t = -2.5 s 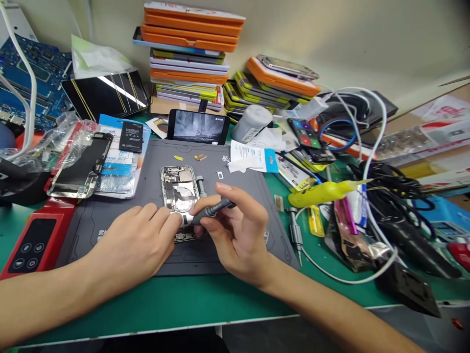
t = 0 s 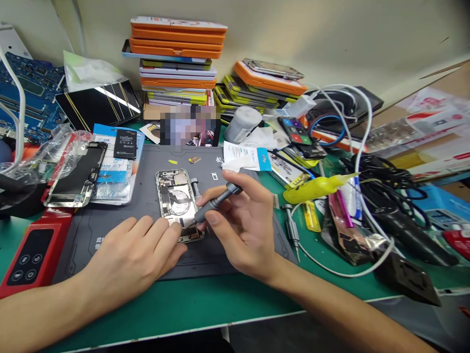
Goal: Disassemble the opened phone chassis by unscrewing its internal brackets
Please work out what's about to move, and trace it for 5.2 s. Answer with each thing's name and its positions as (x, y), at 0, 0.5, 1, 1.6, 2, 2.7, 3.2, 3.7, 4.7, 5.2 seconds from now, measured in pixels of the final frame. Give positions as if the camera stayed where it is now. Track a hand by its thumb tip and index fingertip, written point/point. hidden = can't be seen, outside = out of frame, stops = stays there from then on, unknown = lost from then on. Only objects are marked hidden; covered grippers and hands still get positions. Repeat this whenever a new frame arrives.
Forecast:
gray precision screwdriver: (211, 205) (238, 204) (217, 205) (218, 205) (210, 220) (216, 214) (229, 205) (231, 202) (245, 202) (247, 204)
left hand: (181, 242)/(171, 233) (180, 241)/(171, 242) (182, 243)/(161, 257) (180, 242)/(160, 257) (179, 242)/(162, 253) (174, 253)/(180, 244) (182, 233)/(180, 240) (190, 221)/(195, 230) (201, 226)/(190, 235) (196, 214)/(185, 221)
right hand: (209, 216)/(223, 177) (227, 218)/(271, 180) (214, 215)/(219, 183) (214, 215)/(219, 185) (213, 226)/(197, 210) (212, 226)/(217, 196) (224, 215)/(239, 177) (227, 214)/(243, 176) (235, 208)/(258, 173) (236, 210)/(261, 172)

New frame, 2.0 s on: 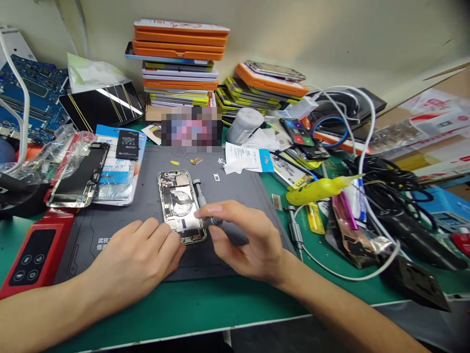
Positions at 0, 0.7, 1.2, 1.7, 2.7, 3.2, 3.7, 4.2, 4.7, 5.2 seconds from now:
gray precision screwdriver: (213, 221) (219, 214) (233, 206) (235, 203) (249, 203) (251, 205) (241, 206) (236, 206) (217, 227) (210, 226)
left hand: (181, 243)/(164, 254) (177, 254)/(182, 245) (185, 233)/(182, 241) (193, 222)/(197, 230) (203, 227)/(193, 236) (198, 215)/(187, 222) (195, 221)/(187, 223) (194, 220)/(186, 224) (193, 217)/(181, 226) (183, 215)/(182, 227)
right hand: (215, 227)/(201, 210) (215, 227)/(221, 197) (228, 215)/(243, 177) (230, 214)/(248, 177) (238, 208)/(263, 173) (239, 211)/(266, 173) (234, 214)/(252, 176) (226, 217)/(248, 177) (209, 239)/(233, 209) (197, 241)/(202, 212)

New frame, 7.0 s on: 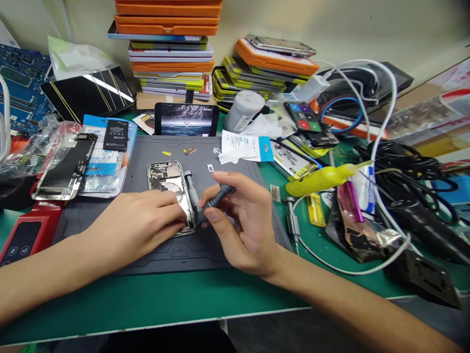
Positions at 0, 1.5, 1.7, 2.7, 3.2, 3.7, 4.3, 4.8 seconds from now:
gray precision screwdriver: (212, 203) (202, 222) (203, 217) (230, 192) (235, 177) (235, 174) (233, 174) (230, 184)
small black and silver phone component: hidden hidden hidden hidden hidden (182, 221) (136, 182) hidden
left hand: (186, 221)/(180, 223) (183, 221)/(178, 225) (186, 223)/(180, 224) (188, 224)/(179, 226) (187, 229)/(179, 222) (173, 215)/(177, 220) (130, 173)/(134, 177) (152, 188)/(146, 189)
right hand: (211, 214)/(215, 176) (213, 229)/(196, 211) (202, 227)/(202, 198) (228, 202)/(245, 166) (237, 179)/(250, 145) (238, 171)/(252, 142) (233, 174)/(244, 143) (226, 167)/(221, 146)

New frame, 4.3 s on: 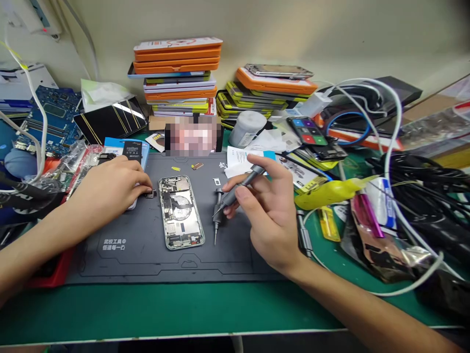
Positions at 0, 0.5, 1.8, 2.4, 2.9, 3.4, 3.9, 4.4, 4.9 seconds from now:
gray precision screwdriver: (239, 189) (237, 198) hidden hidden hidden hidden hidden hidden (285, 230)
gray precision screwdriver: (218, 213) (218, 213) (215, 214) (229, 204) (218, 214) (221, 199) (222, 198) (219, 182) (198, 206)
left hand: (145, 186)/(147, 190) (165, 201)/(159, 201) (188, 254)/(179, 268) (188, 253)/(179, 267) (187, 254)/(181, 267) (188, 261)/(180, 274) (200, 272)/(209, 248) (198, 274)/(206, 262) (176, 241)/(159, 256)
right hand: (238, 189)/(247, 162) (232, 182)/(227, 163) (231, 206)/(215, 203) (248, 202)/(255, 206) (213, 222)/(207, 210) (221, 207)/(216, 204) (219, 205)/(213, 179) (217, 183)/(233, 146) (194, 216)/(200, 184)

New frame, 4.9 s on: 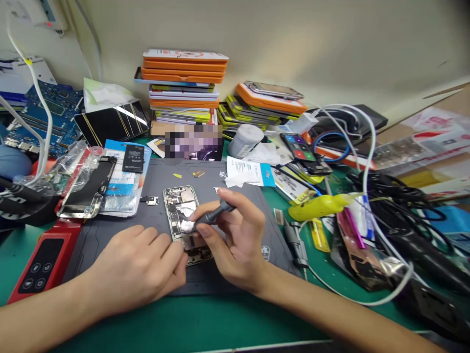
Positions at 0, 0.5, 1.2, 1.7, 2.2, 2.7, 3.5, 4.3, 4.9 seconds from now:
gray precision screwdriver: (211, 215) (194, 211) (187, 216) (182, 229) (186, 222) (196, 208) (198, 208) (190, 223) (196, 214)
left hand: (182, 251)/(164, 266) (161, 236)/(157, 251) (163, 239)/(159, 249) (163, 241)/(162, 245) (165, 236)/(159, 248) (171, 235)/(167, 238) (166, 239)/(158, 258) (169, 241)/(160, 257) (171, 241)/(162, 255)
right hand: (203, 225)/(215, 193) (187, 224)/(193, 194) (185, 230)/(184, 201) (177, 238)/(170, 223) (201, 235)/(183, 207) (192, 222)/(195, 188) (198, 220)/(198, 188) (196, 236)/(185, 209) (192, 228)/(198, 193)

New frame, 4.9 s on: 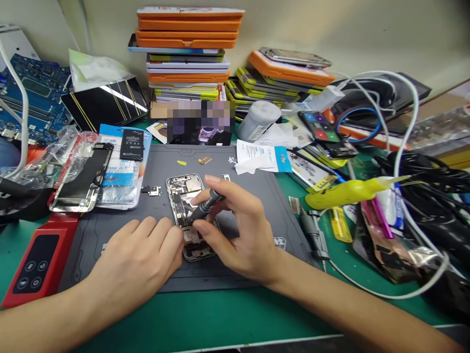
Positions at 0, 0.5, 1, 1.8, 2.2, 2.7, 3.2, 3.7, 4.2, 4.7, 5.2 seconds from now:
gray precision screwdriver: (204, 208) (210, 200) (208, 203) (199, 216) (205, 203) (213, 217) (210, 221) (224, 193) (220, 197) (228, 198) (228, 200)
opened phone chassis: (191, 217) (193, 217) (193, 217) (192, 217) (191, 216) (192, 216) (191, 217) (195, 216) (196, 218) (202, 216) (202, 216)
left hand: (175, 236)/(166, 252) (172, 236)/(164, 257) (172, 238)/(162, 257) (175, 236)/(165, 253) (173, 238)/(174, 239) (173, 251)/(183, 237) (178, 244)/(179, 239) (175, 240)/(178, 241) (182, 234)/(181, 237) (172, 235)/(174, 231) (145, 210)/(153, 209)
right hand: (199, 224)/(208, 183) (212, 207)/(217, 171) (208, 213)/(209, 181) (210, 230)/(195, 201) (199, 219)/(211, 177) (209, 235)/(220, 196) (205, 239)/(214, 199) (224, 199)/(234, 160) (222, 195)/(225, 162) (227, 182)/(220, 165) (226, 184)/(218, 167)

